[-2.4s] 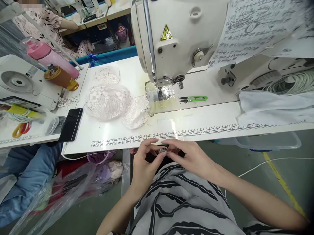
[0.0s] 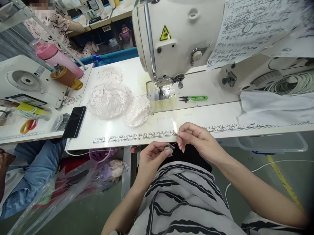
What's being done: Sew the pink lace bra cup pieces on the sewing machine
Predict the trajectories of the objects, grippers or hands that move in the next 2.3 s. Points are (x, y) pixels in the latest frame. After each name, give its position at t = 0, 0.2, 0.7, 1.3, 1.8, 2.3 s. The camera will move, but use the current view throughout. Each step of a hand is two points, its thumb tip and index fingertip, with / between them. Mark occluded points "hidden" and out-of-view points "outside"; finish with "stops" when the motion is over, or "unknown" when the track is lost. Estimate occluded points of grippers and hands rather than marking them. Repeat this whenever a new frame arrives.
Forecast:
metal bobbin case: (168, 150) (167, 149) (166, 151) (167, 143) (169, 144) (175, 151)
left hand: (170, 149)/(169, 145) (168, 149)/(166, 145) (167, 151)/(164, 148) (167, 145)/(173, 135) (171, 148)/(176, 138) (180, 154)/(178, 147)
right hand: (180, 132)/(180, 136) (178, 137)/(178, 141) (177, 146)/(173, 145) (178, 142)/(179, 147) (182, 144)/(182, 149) (188, 143)/(185, 147)

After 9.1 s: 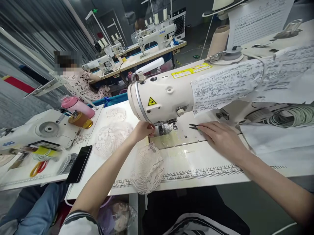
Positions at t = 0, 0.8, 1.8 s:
green thread snips: (200, 128) (199, 128) (194, 134)
left hand: (154, 131)/(154, 132) (152, 128)/(150, 135) (147, 126)/(146, 131)
right hand: (204, 131)/(197, 127) (203, 132)/(197, 127) (201, 134)/(190, 134)

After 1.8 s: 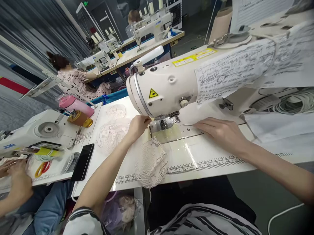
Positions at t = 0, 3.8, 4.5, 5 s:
pink lace bra cup piece: (151, 163) (164, 148) stops
green thread snips: (197, 127) (182, 115) stops
left hand: (149, 122)/(148, 127) (167, 138)/(167, 129) stops

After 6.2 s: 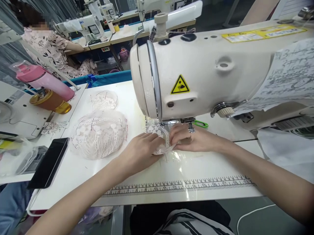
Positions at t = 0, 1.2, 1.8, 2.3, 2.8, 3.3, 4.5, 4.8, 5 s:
pink lace bra cup piece: (158, 139) (161, 140) (163, 138) (157, 135) (157, 134) (156, 132) (154, 131) stops
left hand: (163, 151)/(162, 146) (162, 150)/(167, 139) (157, 146)/(168, 138) (157, 147)/(164, 141) (153, 143)/(161, 137) (153, 142)/(162, 134) (158, 141)/(166, 133) (155, 141)/(163, 133) (153, 140)/(161, 133)
right hand: (172, 147)/(174, 150) (172, 141)/(167, 140) (174, 138)/(168, 136) (171, 140)/(165, 142) (168, 140)/(159, 141) (170, 135)/(163, 136) (174, 130)/(167, 129) (174, 132)/(165, 132) (170, 135)/(162, 134)

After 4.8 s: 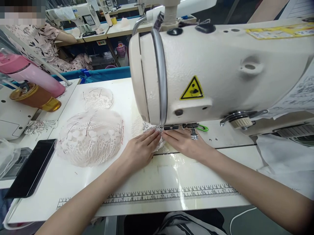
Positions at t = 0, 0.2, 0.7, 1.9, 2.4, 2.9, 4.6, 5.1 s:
pink lace bra cup piece: (151, 133) (150, 132) (148, 131) (148, 131) (147, 130) (146, 127) (143, 124) (149, 124)
green thread snips: (198, 127) (198, 127) (198, 127) (198, 127) (198, 127) (198, 127) (188, 125) (188, 132)
left hand: (153, 145)/(161, 137) (151, 144)/(159, 136) (152, 144)/(159, 134) (159, 143)/(160, 131) (160, 142)/(161, 130) (158, 143)/(164, 138) (139, 116)/(139, 116) (141, 109)/(145, 106)
right hand: (173, 135)/(163, 135) (169, 139)/(161, 138) (165, 141)/(159, 142) (178, 135)/(166, 136) (177, 134)/(167, 133) (176, 135)/(166, 133) (197, 130)/(205, 138) (204, 136)/(192, 128)

